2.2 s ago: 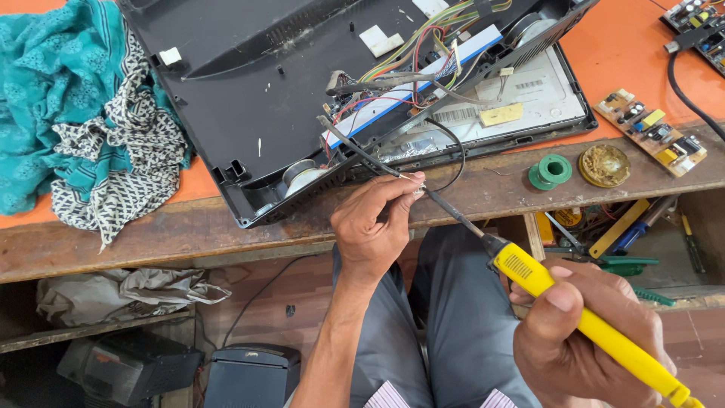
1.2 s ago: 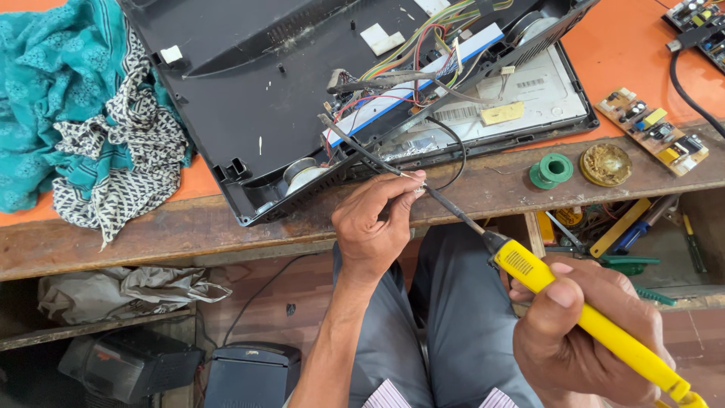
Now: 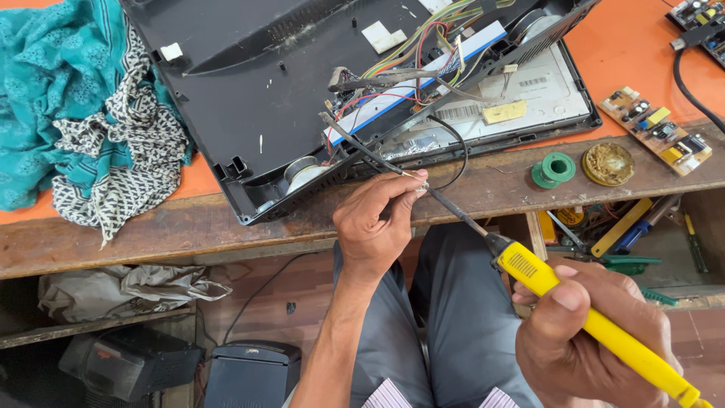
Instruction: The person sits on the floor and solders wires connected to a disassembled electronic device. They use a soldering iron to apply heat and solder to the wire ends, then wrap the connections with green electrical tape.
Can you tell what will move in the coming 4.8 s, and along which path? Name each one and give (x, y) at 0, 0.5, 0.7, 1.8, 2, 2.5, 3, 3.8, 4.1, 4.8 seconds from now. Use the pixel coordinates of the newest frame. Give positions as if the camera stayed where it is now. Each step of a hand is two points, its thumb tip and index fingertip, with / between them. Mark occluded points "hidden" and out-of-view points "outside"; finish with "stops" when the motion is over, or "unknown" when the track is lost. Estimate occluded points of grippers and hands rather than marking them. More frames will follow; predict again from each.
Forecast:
right hand: (568, 282)/(570, 274) (584, 288)/(570, 292) (570, 285)/(564, 282) (565, 279)/(566, 273) (564, 280)/(574, 273) (560, 284)/(572, 275) (559, 284)/(571, 275) (569, 289)/(572, 279) (563, 284)/(572, 276) (565, 287)/(567, 276)

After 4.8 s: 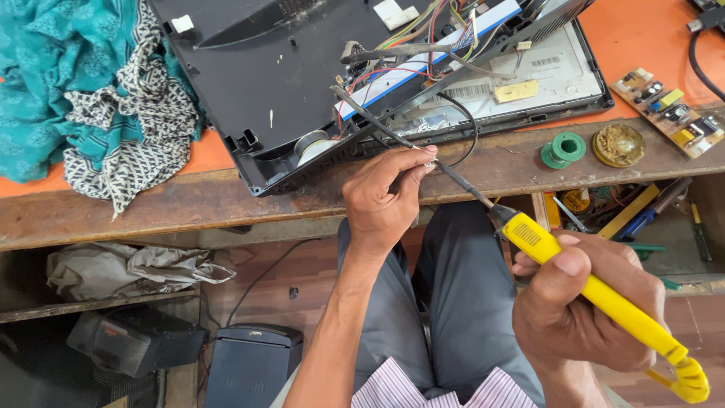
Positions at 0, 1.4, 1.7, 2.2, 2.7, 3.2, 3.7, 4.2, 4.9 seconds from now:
yellow soldering iron: (537, 243) (537, 248) (534, 247) (543, 252) (536, 251) (593, 237) (558, 165) (523, 144) (522, 144)
left hand: (424, 159)/(427, 152) (426, 162)/(428, 153) (426, 162)/(429, 153) (425, 162)/(428, 152) (426, 162)/(429, 152) (431, 167)/(429, 154) (423, 163)/(432, 150) (423, 162)/(416, 146) (411, 161)/(412, 146)
right hand: (572, 250)/(573, 244) (570, 258)/(570, 248) (569, 259)/(569, 249) (579, 256)/(553, 255) (586, 268)/(579, 261) (638, 277)/(651, 264) (470, 187)/(524, 199) (441, 166)/(486, 176) (438, 171)/(493, 176)

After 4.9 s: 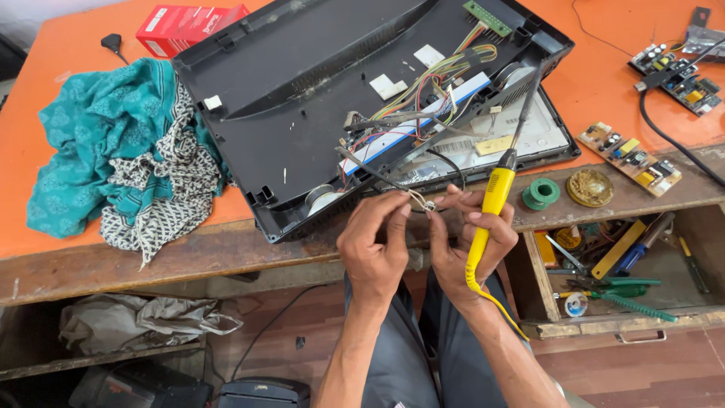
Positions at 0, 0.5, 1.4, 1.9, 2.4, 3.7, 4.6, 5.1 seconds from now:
left hand: (406, 206)/(405, 194) (412, 216)/(423, 195) (416, 205)/(414, 196) (427, 212)/(421, 200) (424, 217)/(402, 202) (423, 205)/(422, 199) stops

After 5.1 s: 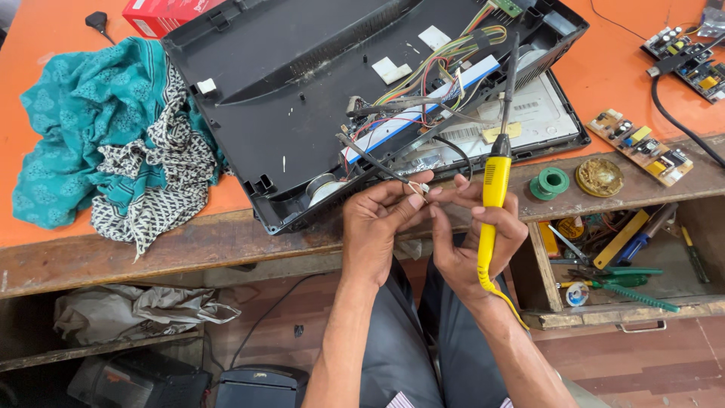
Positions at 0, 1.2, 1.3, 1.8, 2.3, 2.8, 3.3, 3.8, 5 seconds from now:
yellow soldering iron: (496, 179) (496, 177) (496, 175) (496, 172) (497, 172) (497, 172) (569, 243) (549, 297) (506, 291)
right hand: (435, 204)/(478, 209) (435, 203)/(480, 207) (432, 200)/(478, 205) (429, 195)/(475, 200) (429, 195)/(476, 204) (432, 195)/(476, 202) (576, 284)/(592, 248) (591, 336)/(581, 294) (530, 317)/(533, 285)

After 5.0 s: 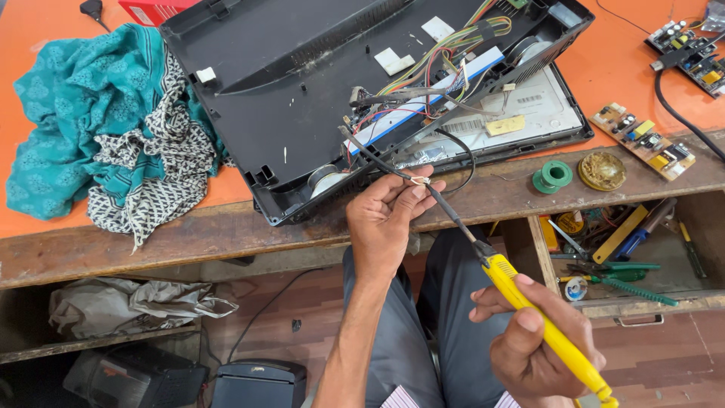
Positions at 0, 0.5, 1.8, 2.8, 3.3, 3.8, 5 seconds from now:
yellow soldering iron: (507, 283) (489, 287) (530, 294) outside hidden hidden hidden
left hand: (418, 186)/(426, 177) (417, 186)/(425, 178) (417, 185)/(423, 182) (422, 196)/(412, 185) (434, 199)/(428, 191) (411, 193)/(416, 189) (401, 188)/(406, 189)
right hand: (532, 310)/(535, 277) (498, 303)/(507, 284) (543, 328)/(558, 295) outside unknown

